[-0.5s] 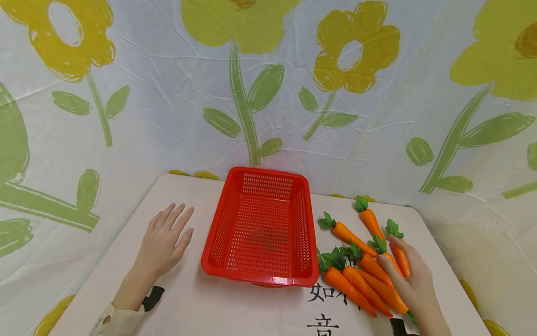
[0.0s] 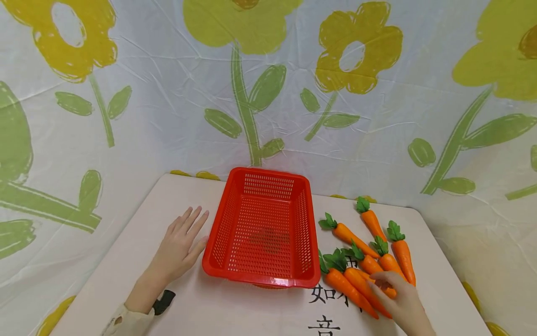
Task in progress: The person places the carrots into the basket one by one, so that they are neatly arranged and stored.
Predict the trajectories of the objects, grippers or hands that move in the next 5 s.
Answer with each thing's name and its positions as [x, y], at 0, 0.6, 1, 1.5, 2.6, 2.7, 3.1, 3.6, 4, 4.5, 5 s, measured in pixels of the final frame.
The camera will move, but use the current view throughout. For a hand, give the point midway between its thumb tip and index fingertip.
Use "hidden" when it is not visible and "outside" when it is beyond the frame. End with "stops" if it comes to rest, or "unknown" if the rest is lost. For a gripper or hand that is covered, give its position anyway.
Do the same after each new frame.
orange toy carrot with green leaves: [347, 289] [346, 289] [346, 290] [347, 287] [361, 235] [358, 229] [337, 207] [302, 187] [280, 181] [269, 187] [265, 196]
left hand: [207, 227] [219, 232] stops
right hand: [372, 285] [363, 306] [362, 308] [364, 305] [379, 250] [377, 244] [357, 219] [322, 195] [299, 187] [286, 190] [281, 199]

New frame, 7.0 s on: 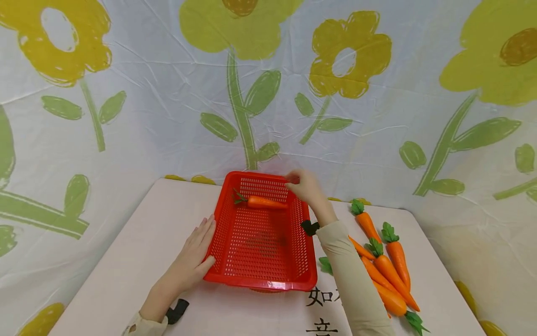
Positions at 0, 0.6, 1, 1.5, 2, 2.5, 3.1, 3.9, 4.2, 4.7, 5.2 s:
orange toy carrot with green leaves: [389, 298] [389, 298] [389, 298] [389, 298] [389, 298] [381, 291] [378, 288] [379, 265] [374, 251] [356, 229] [336, 210]
right hand: [287, 182] [326, 185] [367, 209] [396, 254] [398, 292] [392, 300] [391, 304] [397, 281] [395, 269] [377, 246] [351, 221]

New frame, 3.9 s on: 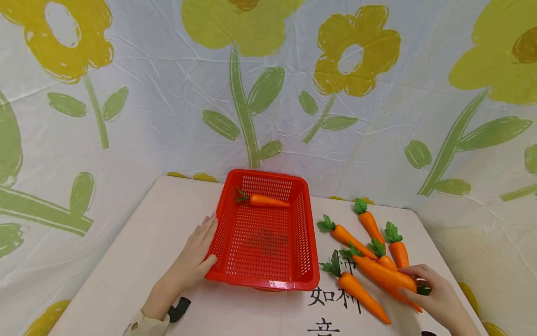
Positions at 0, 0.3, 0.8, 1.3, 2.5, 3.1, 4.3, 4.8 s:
orange toy carrot with green leaves: [388, 276] [385, 263] [369, 240] [344, 216] [272, 190] [264, 200] [264, 209] [265, 209]
right hand: [400, 282] [398, 271] [380, 247] [354, 221] [281, 192] [272, 200] [274, 210] [273, 202]

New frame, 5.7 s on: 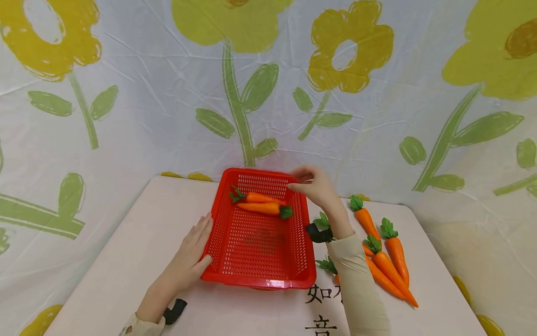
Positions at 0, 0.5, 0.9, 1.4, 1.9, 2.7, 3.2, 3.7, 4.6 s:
orange toy carrot with green leaves: [361, 295] [361, 295] [361, 295] [361, 295] [361, 295] [355, 288] [356, 273] [355, 245] [315, 202]
right hand: [292, 182] [332, 183] [364, 206] [380, 246] [369, 287] [368, 305] [371, 288] [370, 258] [331, 213]

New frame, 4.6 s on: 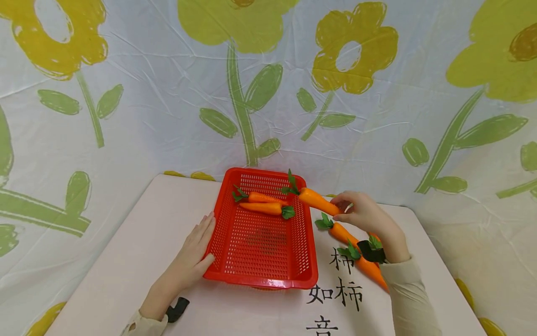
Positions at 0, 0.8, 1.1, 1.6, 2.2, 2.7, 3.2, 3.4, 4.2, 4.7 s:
orange toy carrot with green leaves: [320, 202] [277, 189] [264, 193] [260, 206] [259, 213] stops
right hand: [334, 214] [292, 197] [279, 200] [273, 210] [272, 214] [270, 220] [275, 216] [276, 213] [272, 202] [296, 192]

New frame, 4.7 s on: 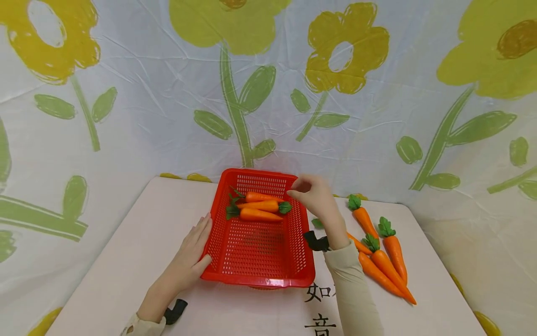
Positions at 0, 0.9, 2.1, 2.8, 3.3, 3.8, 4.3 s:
orange toy carrot with green leaves: [376, 274] [376, 274] [373, 271] [373, 271] [379, 262] [376, 244] [359, 220]
right hand: [292, 192] [384, 214] [392, 288] [391, 289] [397, 280] [394, 261] [377, 236]

